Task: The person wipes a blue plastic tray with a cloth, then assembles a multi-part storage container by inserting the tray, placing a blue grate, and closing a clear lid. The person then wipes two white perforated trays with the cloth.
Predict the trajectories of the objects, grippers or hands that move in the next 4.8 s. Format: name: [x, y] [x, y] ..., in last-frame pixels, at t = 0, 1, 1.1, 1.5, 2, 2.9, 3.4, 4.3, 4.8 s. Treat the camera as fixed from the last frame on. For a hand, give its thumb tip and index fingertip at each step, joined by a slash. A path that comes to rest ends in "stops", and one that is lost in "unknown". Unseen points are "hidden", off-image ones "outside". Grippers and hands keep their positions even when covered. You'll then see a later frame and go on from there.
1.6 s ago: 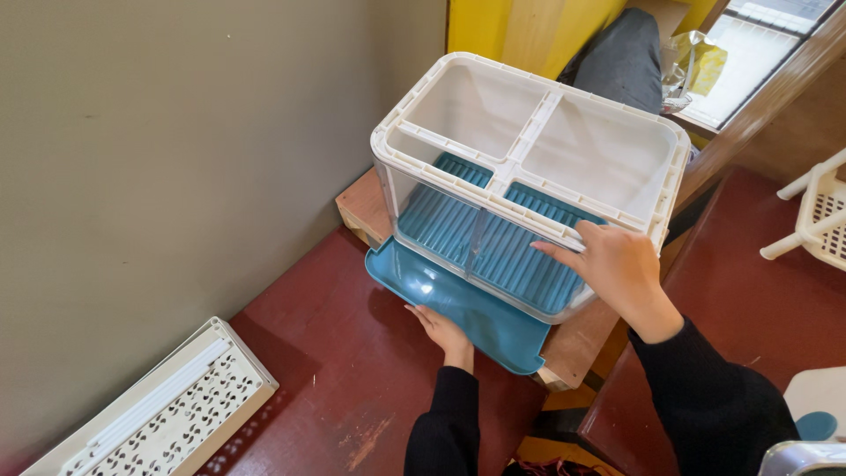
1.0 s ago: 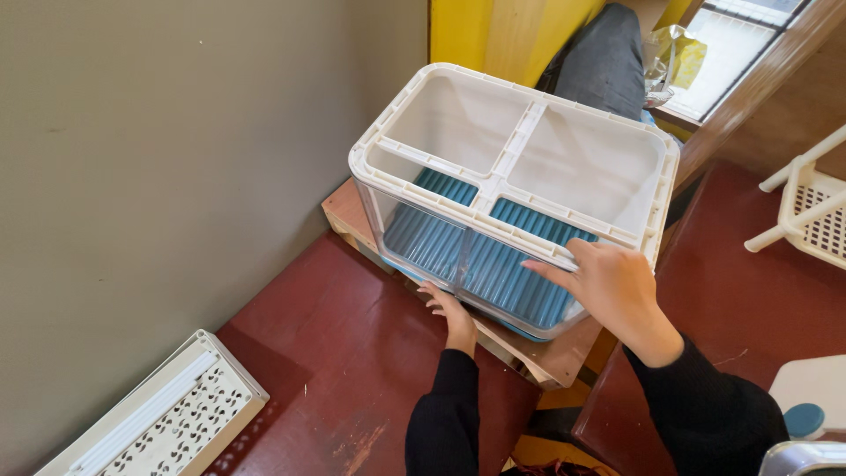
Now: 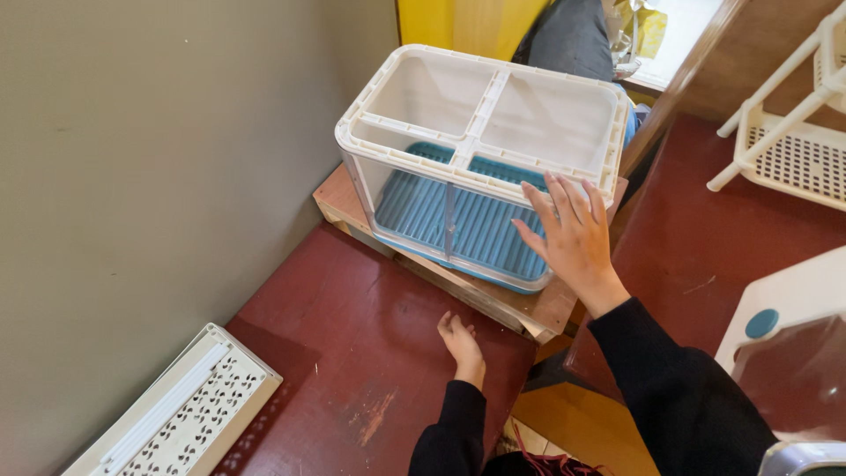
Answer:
clear domed lid with white frame: [793, 350] [793, 350] outside outside outside outside outside outside outside
left hand: [455, 317]/[449, 311] [733, 404]/[720, 358] [764, 411]/[744, 362] [713, 365]/[694, 325] [759, 393]/[731, 356] [758, 388]/[729, 352] [757, 387]/[727, 350] outside/[804, 448] outside/[812, 468]

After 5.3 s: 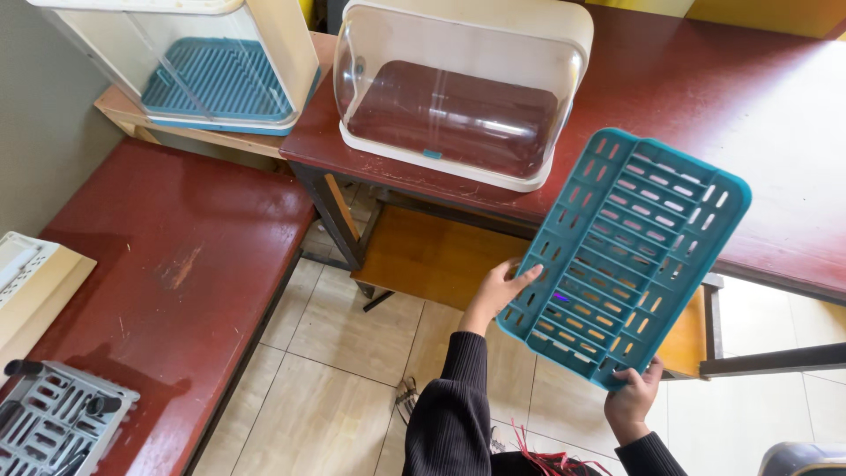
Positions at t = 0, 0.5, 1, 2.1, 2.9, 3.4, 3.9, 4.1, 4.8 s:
blue slotted grate: [624, 258] [578, 320] [482, 302] [225, 150] [159, 98] outside outside outside outside
left hand: [534, 267]/[532, 261] [490, 321]/[492, 317] [417, 333]/[421, 323] [221, 266]/[226, 257] [76, 192]/[115, 186] outside/[1, 30] outside outside outside
right hand: [622, 370]/[644, 344] [627, 341]/[596, 335] [551, 286]/[532, 294] [315, 131]/[311, 142] outside/[245, 9] outside outside outside outside

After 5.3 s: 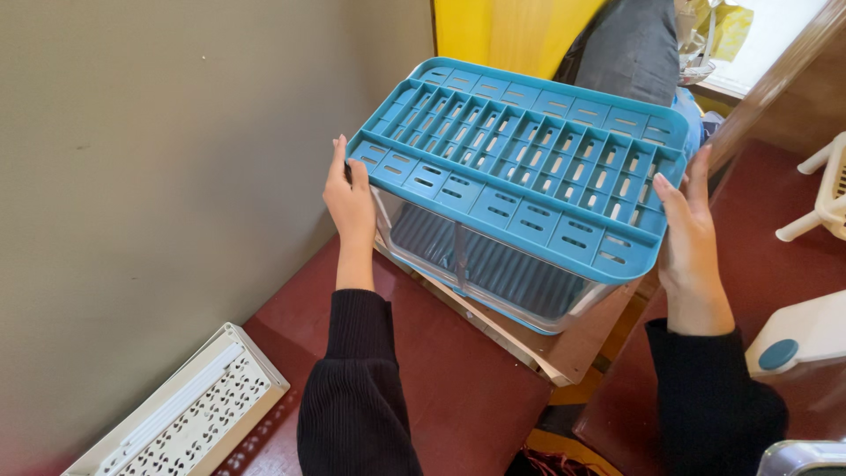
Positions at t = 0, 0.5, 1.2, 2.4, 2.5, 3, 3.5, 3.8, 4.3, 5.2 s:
blue slotted grate: [518, 161] [521, 157] [515, 149] [508, 145] stops
right hand: [664, 183]/[697, 146] [661, 180]/[670, 133] [657, 177]/[665, 130] [562, 262]/[568, 229] [560, 260]/[565, 229] [562, 260]/[564, 230] [559, 252]/[574, 232] [567, 258]/[575, 231] [572, 271]/[579, 236] [584, 271]/[588, 249]

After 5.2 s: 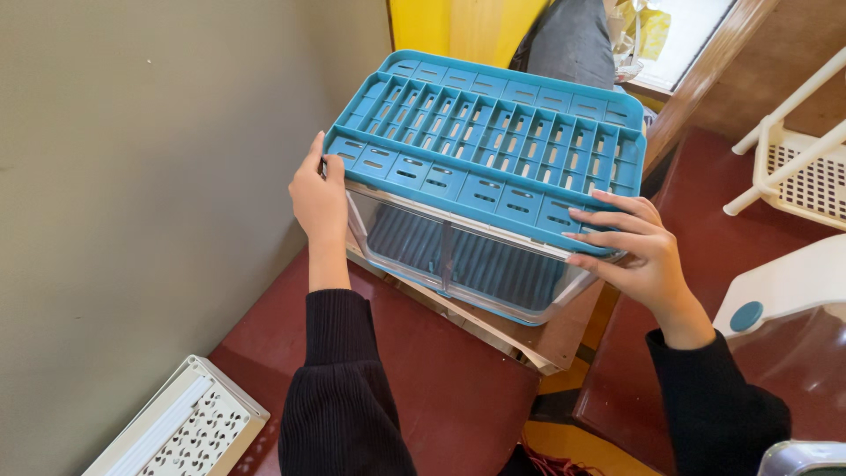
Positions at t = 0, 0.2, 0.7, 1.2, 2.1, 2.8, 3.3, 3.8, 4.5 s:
left hand: [333, 155]/[320, 134] [331, 155]/[320, 134] [327, 153]/[318, 131] [326, 152]/[319, 132] [328, 153]/[321, 134] [329, 154]/[319, 135] [392, 174]/[394, 158] [393, 170]/[393, 150] [592, 303]/[607, 273]
right hand: [570, 263]/[573, 241] [570, 253]/[569, 239] [567, 257]/[568, 252] [678, 170]/[630, 190] [629, 184]/[626, 205] [630, 180]/[623, 198] [601, 249]/[603, 205] [599, 240]/[607, 197] [653, 283]/[705, 242]

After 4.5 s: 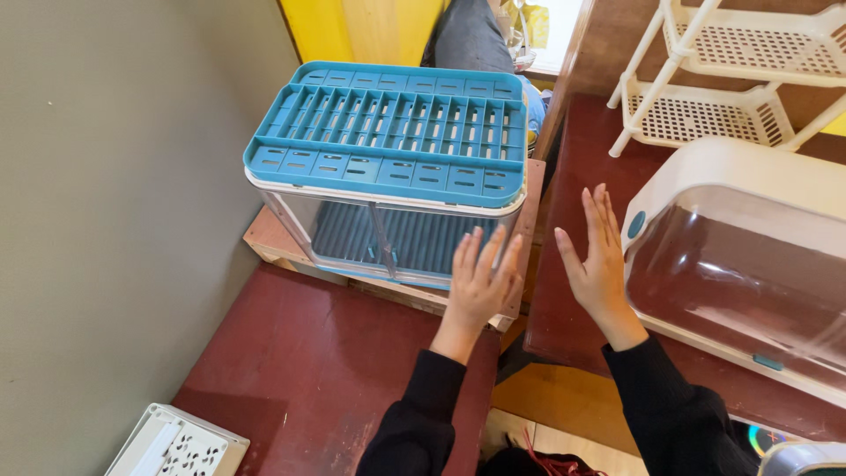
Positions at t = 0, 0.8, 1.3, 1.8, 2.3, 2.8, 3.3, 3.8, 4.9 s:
clear domed lid with white frame: [747, 264] outside [821, 284] [807, 286] [769, 265] outside outside [732, 117] [370, 85]
left hand: [514, 264]/[517, 235] [629, 283]/[610, 252] [600, 279]/[569, 251] [581, 271]/[575, 251] [556, 273]/[558, 255] [583, 239]/[557, 204] [540, 190]/[521, 142] [447, 153]/[440, 127] [170, 146]/[208, 126]
right hand: [556, 234]/[586, 189] outside outside outside outside outside outside outside [558, 112]/[526, 88]

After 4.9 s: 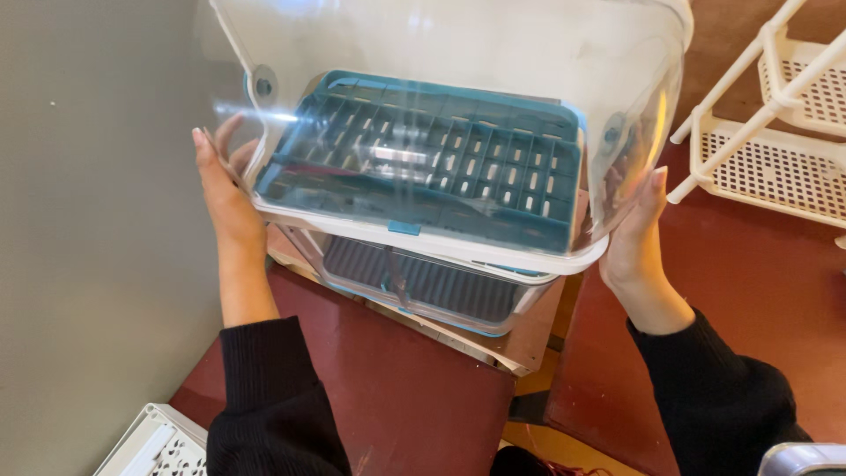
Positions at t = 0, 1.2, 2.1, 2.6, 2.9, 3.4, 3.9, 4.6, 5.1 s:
clear domed lid with white frame: [443, 112] [459, 128] [462, 128] [472, 135] [464, 128] [455, 124] [459, 121] [459, 121] [453, 112]
left hand: [193, 141]/[240, 118] [232, 166]/[246, 136] [250, 186]/[244, 159] [256, 186]/[240, 162] [255, 182]/[263, 161] [249, 182]/[256, 157] [239, 171]/[243, 146] [288, 196]/[249, 175] [428, 354]/[412, 328]
right hand: [668, 170]/[619, 125] [572, 255]/[603, 176] [539, 295]/[602, 251] [539, 301]/[608, 256] [545, 293]/[606, 247] [545, 291]/[603, 237] [578, 289]/[631, 194] [561, 280]/[598, 199] [478, 390]/[462, 376]

